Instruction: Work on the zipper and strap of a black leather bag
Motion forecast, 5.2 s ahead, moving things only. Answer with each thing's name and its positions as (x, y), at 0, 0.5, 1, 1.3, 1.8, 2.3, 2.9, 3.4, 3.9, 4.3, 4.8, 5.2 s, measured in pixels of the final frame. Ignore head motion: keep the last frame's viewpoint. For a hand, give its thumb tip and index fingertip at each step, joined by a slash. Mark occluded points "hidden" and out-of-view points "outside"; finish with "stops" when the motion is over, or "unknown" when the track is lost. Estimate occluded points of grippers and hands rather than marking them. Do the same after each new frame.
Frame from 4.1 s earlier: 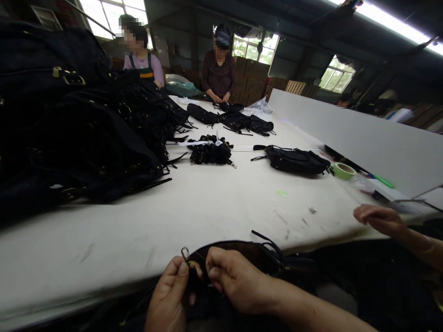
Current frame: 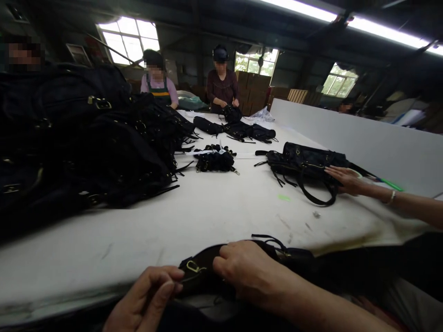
black leather bag: (228, 290) (227, 286) (224, 285) (228, 289) (224, 294) (223, 305) (223, 310) (236, 297) (232, 300) (232, 304) (232, 310) (234, 316)
folded black strap with white band: (211, 281) (228, 276) (228, 276) hidden hidden hidden hidden hidden hidden hidden hidden hidden
right hand: (224, 273)/(225, 276) (246, 270)/(245, 276) (256, 255)/(254, 261) (208, 254)/(207, 257) (198, 271)/(198, 277) (200, 282)/(200, 281) (204, 283)/(207, 290) (220, 276)/(221, 286) (217, 278)/(217, 285) (212, 278)/(213, 285) (206, 290)/(206, 288) (204, 289)/(207, 289)

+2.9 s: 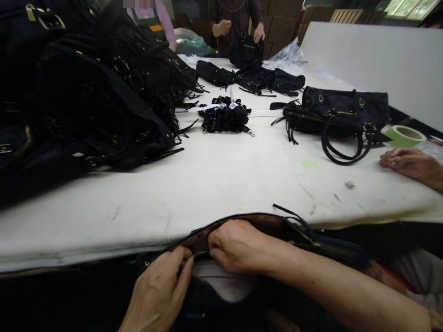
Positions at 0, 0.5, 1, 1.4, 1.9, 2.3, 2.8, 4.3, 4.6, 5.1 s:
black leather bag: (235, 279) (252, 274) (246, 273) (246, 276) (246, 279) (247, 285) (246, 284) (236, 292) (227, 292) (220, 282)
left hand: (189, 261)/(191, 267) (217, 236)/(209, 249) (213, 240)/(206, 252) (211, 244)/(205, 253) (209, 254)/(212, 252) (210, 260)/(213, 254) (204, 248)/(210, 246) (210, 255)/(211, 265) (206, 259)/(209, 266) (208, 259)/(219, 263)
right hand: (215, 252)/(218, 256) (232, 248)/(233, 257) (228, 249)/(229, 254) (223, 247)/(224, 253) (217, 256)/(217, 253) (215, 255)/(218, 253) (215, 254)/(219, 254) (224, 257)/(224, 252) (220, 253)/(219, 253) (218, 248)/(224, 246)

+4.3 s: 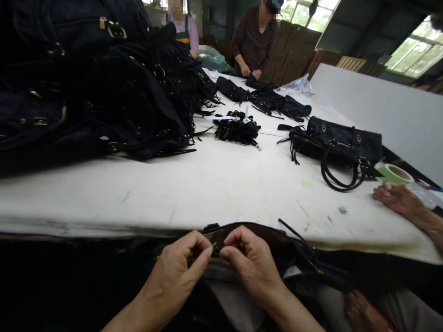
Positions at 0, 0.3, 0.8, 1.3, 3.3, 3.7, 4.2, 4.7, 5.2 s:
black leather bag: (232, 281) (219, 280) (212, 268) (212, 268) (223, 257) (234, 278) (248, 239) stops
folded black strap with white band: hidden hidden hidden hidden hidden hidden (229, 275) (161, 214) (141, 210)
left hand: (211, 247)/(209, 257) (206, 250)/(208, 256) (207, 250)/(218, 255) (207, 250)/(215, 249) (207, 244)/(205, 252) (204, 254)/(203, 251) (208, 283)/(213, 257) (174, 228)/(182, 223) (138, 206)/(161, 214)
right hand: (222, 251)/(223, 246) (220, 246)/(218, 247) (219, 241)/(223, 241) (220, 244)/(222, 247) (247, 243)/(250, 248) (239, 264)/(241, 264) (248, 252)/(241, 263) (205, 216)/(193, 220) (193, 226)/(193, 233)

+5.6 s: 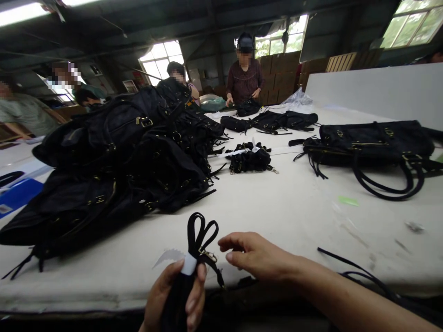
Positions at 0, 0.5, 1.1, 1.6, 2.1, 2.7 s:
folded black strap with white band: (189, 266) (202, 250) (207, 258) (209, 268) (214, 263) (214, 261)
left hand: (188, 262)/(202, 279) (204, 256)/(211, 261) (194, 249)/(211, 240) (208, 261)/(216, 250) (230, 257)/(227, 271) (238, 274)/(233, 269)
right hand: (227, 262)/(216, 248) (229, 257)/(233, 260) (242, 240)/(240, 244) (234, 246)/(232, 250) (243, 230)/(242, 234) (241, 248)/(240, 253)

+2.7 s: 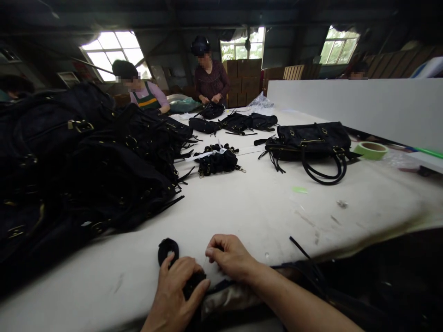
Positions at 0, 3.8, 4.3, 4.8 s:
folded black strap with white band: (180, 275) hidden (183, 261) (183, 261)
green lighter: (429, 152) (427, 138) (395, 142) (268, 161)
right hand: (208, 253)/(208, 259) (419, 150)/(421, 153) unknown

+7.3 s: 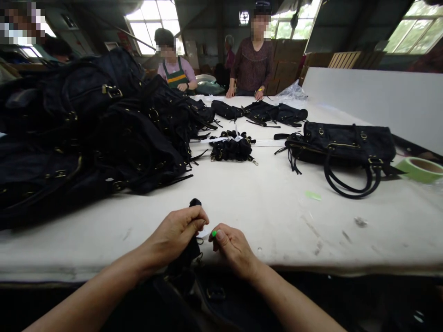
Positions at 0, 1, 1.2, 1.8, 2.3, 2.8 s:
left hand: (205, 221)/(206, 229) (212, 223)/(216, 228) (214, 221)/(218, 227) stops

